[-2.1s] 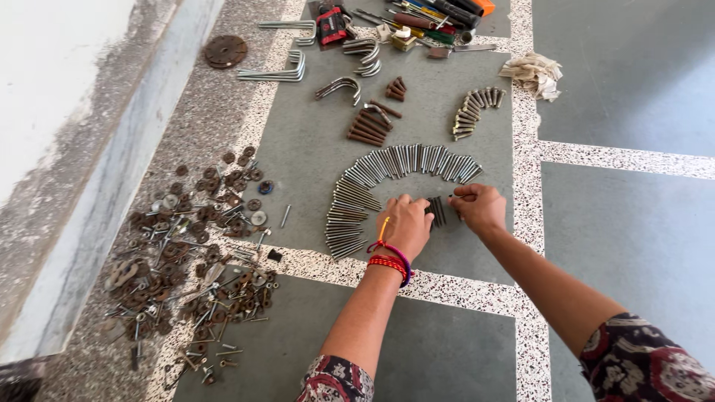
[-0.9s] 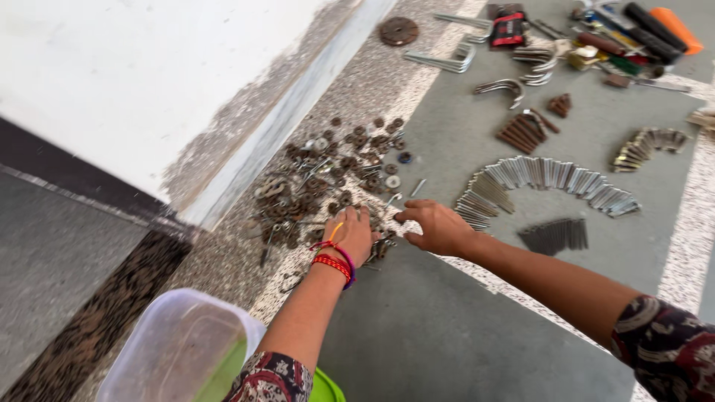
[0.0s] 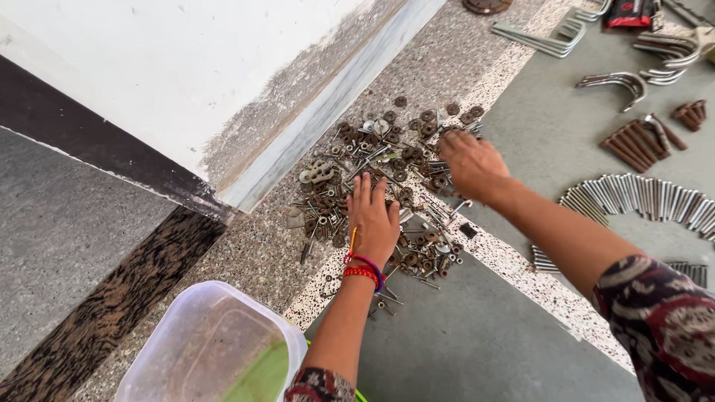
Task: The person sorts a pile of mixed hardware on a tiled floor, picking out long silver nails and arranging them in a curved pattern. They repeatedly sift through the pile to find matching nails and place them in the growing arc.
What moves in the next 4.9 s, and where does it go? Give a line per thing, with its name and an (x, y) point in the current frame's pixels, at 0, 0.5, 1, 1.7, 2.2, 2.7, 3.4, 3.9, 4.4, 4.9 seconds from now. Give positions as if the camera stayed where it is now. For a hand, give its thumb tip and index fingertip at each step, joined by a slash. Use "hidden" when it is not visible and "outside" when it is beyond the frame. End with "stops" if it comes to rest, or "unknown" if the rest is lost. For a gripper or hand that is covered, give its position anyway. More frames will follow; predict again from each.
black screw: hidden (426, 142) (429, 165) (584, 250) (707, 287) (693, 278) hidden hidden hidden hidden
left hand: (395, 204)/(382, 181) (402, 200)/(393, 177) (422, 190)/(413, 168) (585, 248)/(577, 230) (683, 279)/(672, 253) (684, 291)/(685, 265) (661, 278)/(654, 254) (516, 246)/(504, 199) (430, 196)/(422, 179) (431, 175)/(419, 159)
right hand: (455, 161)/(440, 135) (434, 152)/(428, 147) (436, 167)/(433, 161) (597, 243)/(586, 238) (708, 282)/(711, 282) (696, 272)/(702, 266) (664, 265)/(686, 239) (527, 234)/(530, 210) (481, 194)/(479, 187) (454, 163)/(460, 157)

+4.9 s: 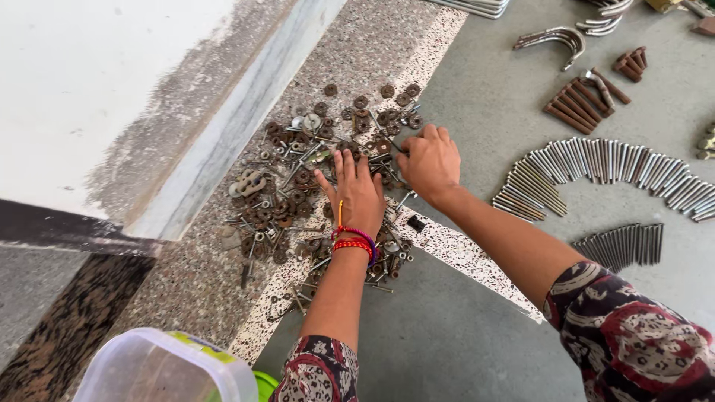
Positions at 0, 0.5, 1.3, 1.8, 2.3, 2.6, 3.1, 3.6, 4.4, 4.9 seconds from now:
black screw: (392, 143) (392, 147) (447, 177) (577, 219) (626, 229) (666, 228) (640, 231) (647, 236) hidden hidden
left hand: (376, 174)/(361, 158) (386, 182)/(363, 161) (451, 176)/(440, 179) (588, 236)/(570, 233) (626, 236)/(612, 236) (632, 222)/(621, 206) (622, 236)/(609, 214) (572, 222)/(565, 206) (393, 211)/(386, 192) (355, 190)/(337, 170)
right hand: (398, 157)/(404, 149) (399, 157)/(405, 155) (453, 188)/(454, 184) (588, 239)/(575, 227) (648, 235)/(631, 238) (674, 227)/(675, 226) (651, 230)/(654, 233) (665, 225)/(666, 220) (431, 235)/(432, 212) (377, 213)/(372, 161)

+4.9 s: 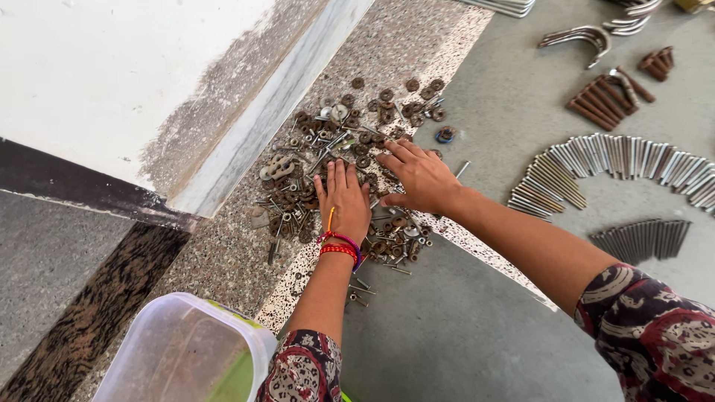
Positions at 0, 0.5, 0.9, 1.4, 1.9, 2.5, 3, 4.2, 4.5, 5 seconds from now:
black screw: hidden hidden hidden hidden (360, 175) (367, 192) (445, 206) (631, 227) (661, 231) (670, 236)
left hand: (366, 182)/(350, 164) (354, 179)/(336, 162) (326, 171)/(321, 176) (325, 177)/(328, 165) (329, 175)/(331, 170) (348, 188)/(349, 190) (414, 195)/(416, 198) (602, 265)/(619, 234) (612, 262)/(627, 237) (623, 254)/(636, 232)
right hand: (385, 205)/(382, 156) (370, 208)/(370, 165) (369, 210)/(369, 165) (368, 209)/(368, 166) (366, 203)/(367, 173) (373, 197)/(375, 192) (454, 214)/(453, 212) (633, 240)/(637, 233) (663, 241)/(665, 235) (671, 245)/(673, 245)

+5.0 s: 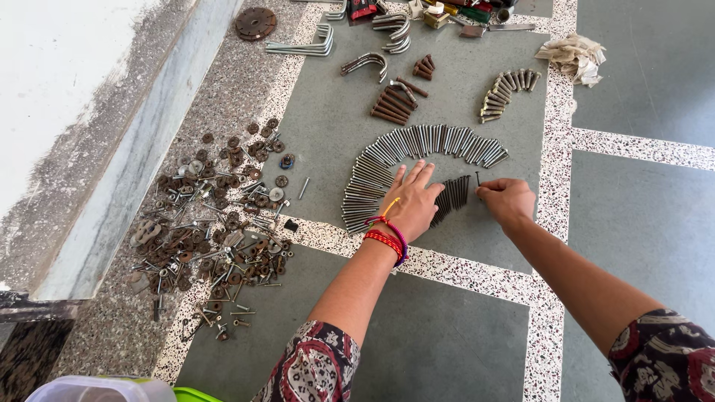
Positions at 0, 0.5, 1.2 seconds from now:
black screw: (478, 184) (476, 185) (457, 193)
left hand: (435, 206)/(439, 187) (432, 202)/(437, 182) (402, 202)/(404, 180)
right hand: (479, 191)/(483, 190) (477, 192)/(482, 190) (461, 190)/(463, 186)

